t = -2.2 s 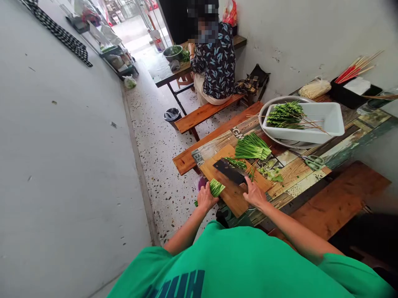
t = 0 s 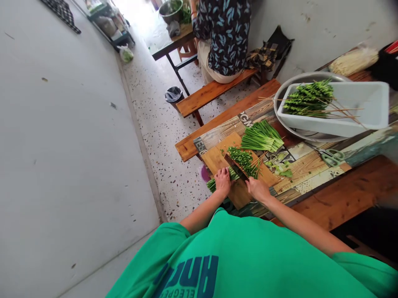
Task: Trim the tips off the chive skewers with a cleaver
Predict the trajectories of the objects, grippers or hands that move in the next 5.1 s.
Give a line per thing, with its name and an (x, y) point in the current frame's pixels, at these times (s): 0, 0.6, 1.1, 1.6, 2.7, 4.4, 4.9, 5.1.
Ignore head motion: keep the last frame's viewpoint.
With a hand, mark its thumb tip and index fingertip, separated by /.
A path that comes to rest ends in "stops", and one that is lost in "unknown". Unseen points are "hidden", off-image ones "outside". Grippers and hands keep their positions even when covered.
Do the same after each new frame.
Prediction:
dark-bladed cleaver: (238, 169) (267, 170) (276, 176) (268, 180) (256, 169) (239, 174) stops
right hand: (247, 180)/(250, 183) (266, 175)/(268, 177) (265, 178)/(266, 178) (259, 188)/(260, 191) (257, 185)/(256, 187) (238, 185)/(239, 187) (236, 185)/(235, 187) (239, 177)/(237, 179)

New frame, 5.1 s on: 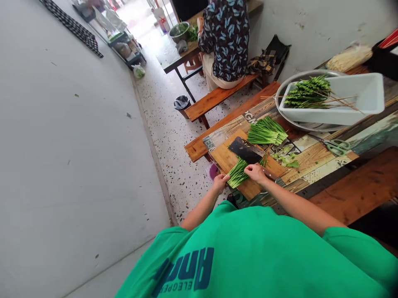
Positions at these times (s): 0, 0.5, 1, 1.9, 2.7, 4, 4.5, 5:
dark-bladed cleaver: (248, 154) (248, 154) (248, 154) (248, 154) (248, 154) (248, 154) (248, 154) (253, 141)
chive skewer: (238, 173) (233, 169) (274, 157) (325, 85) hidden hidden hidden hidden
chive skewer: hidden hidden hidden hidden (263, 131) (225, 156) (231, 173) (235, 172)
left hand: (232, 172)/(227, 177) (226, 169)/(228, 168) (273, 164)/(281, 145) (241, 178)/(243, 171) (233, 187)/(235, 180) (235, 166)/(216, 143) (239, 179)/(233, 166) (246, 177)/(236, 163)
right hand: (247, 169)/(245, 171) (245, 161)/(238, 152) (296, 161)/(288, 164) (359, 85)/(354, 90) (269, 141)/(266, 145) (241, 168)/(241, 175) (266, 175)/(265, 170) (262, 169)/(264, 158)

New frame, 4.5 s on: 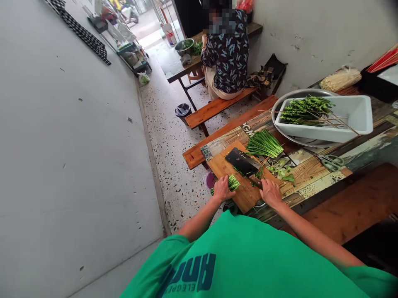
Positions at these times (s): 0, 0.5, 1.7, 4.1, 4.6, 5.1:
dark-bladed cleaver: (244, 165) (243, 162) (243, 183) (253, 168) (254, 178) (247, 185)
chive skewer: (226, 185) (231, 184) (229, 186) (238, 189) (240, 188) (232, 185)
left hand: (234, 192)/(228, 177) (241, 189)/(232, 175) (238, 187)/(232, 176) (232, 186)/(232, 196) (242, 192)/(234, 177) (234, 183)/(234, 178)
right hand: (261, 189)/(260, 183) (257, 183)/(259, 171) (254, 198)/(257, 197) (264, 185)/(265, 187) (263, 196)/(265, 197) (261, 206)/(264, 206)

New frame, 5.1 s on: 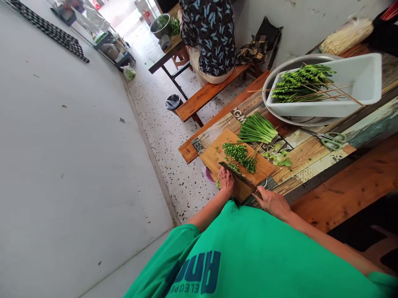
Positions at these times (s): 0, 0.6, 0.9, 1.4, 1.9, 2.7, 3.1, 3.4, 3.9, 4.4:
dark-bladed cleaver: (239, 176) (241, 174) (241, 172) (239, 165) (235, 150) (236, 156) stops
chive skewer: (227, 175) (227, 176) (227, 176) (228, 175) (232, 175) (228, 178) (221, 173) (235, 155) (300, 120) outside
left hand: (229, 174)/(229, 169) (230, 174)/(229, 168) (234, 174)/(228, 166) (236, 174)/(227, 166) (238, 177)/(226, 165) (214, 179)/(219, 177) (210, 181)/(213, 179) (229, 170)/(233, 171) (310, 139)/(311, 142) (252, 166)/(252, 166)
right hand: (254, 196)/(258, 195) (254, 190)/(257, 189) (254, 188)/(258, 187) (250, 181)/(254, 181) (248, 167)/(251, 165) (248, 175)/(248, 170) (254, 177)/(252, 175) (236, 186)/(231, 185) (298, 152)/(289, 151) outside

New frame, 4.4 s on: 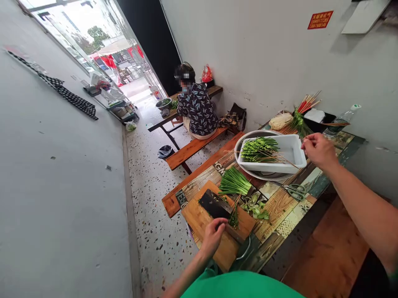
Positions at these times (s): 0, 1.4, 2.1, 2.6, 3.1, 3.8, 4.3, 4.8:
dark-bladed cleaver: (216, 208) (216, 208) (216, 208) (216, 208) (217, 207) (217, 226) stops
chive skewer: hidden (231, 186) (196, 202) (193, 230) (204, 232) (200, 237) stops
left hand: (227, 223)/(228, 222) (205, 238)/(207, 237) (204, 217)/(182, 198) (197, 243)/(191, 225) (213, 237)/(202, 221) (213, 231)/(206, 220) stops
right hand: (303, 139)/(302, 140) (235, 191)/(237, 195) (207, 217)/(208, 221) (215, 233)/(217, 234) (230, 230)/(228, 213) (229, 247)/(233, 246) (231, 248)/(234, 247) (230, 245)/(232, 244)

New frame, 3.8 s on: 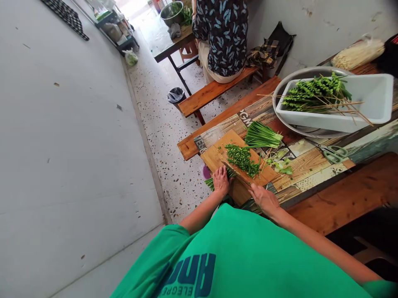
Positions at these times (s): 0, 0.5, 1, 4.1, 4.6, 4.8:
dark-bladed cleaver: (239, 173) (239, 174) (239, 174) (242, 174) (236, 165) (237, 163)
right hand: (249, 191)/(252, 191) (251, 192)/(252, 191) (250, 189)/(251, 189) (255, 188)/(256, 188) (248, 180)/(250, 181) (248, 176)/(250, 178)

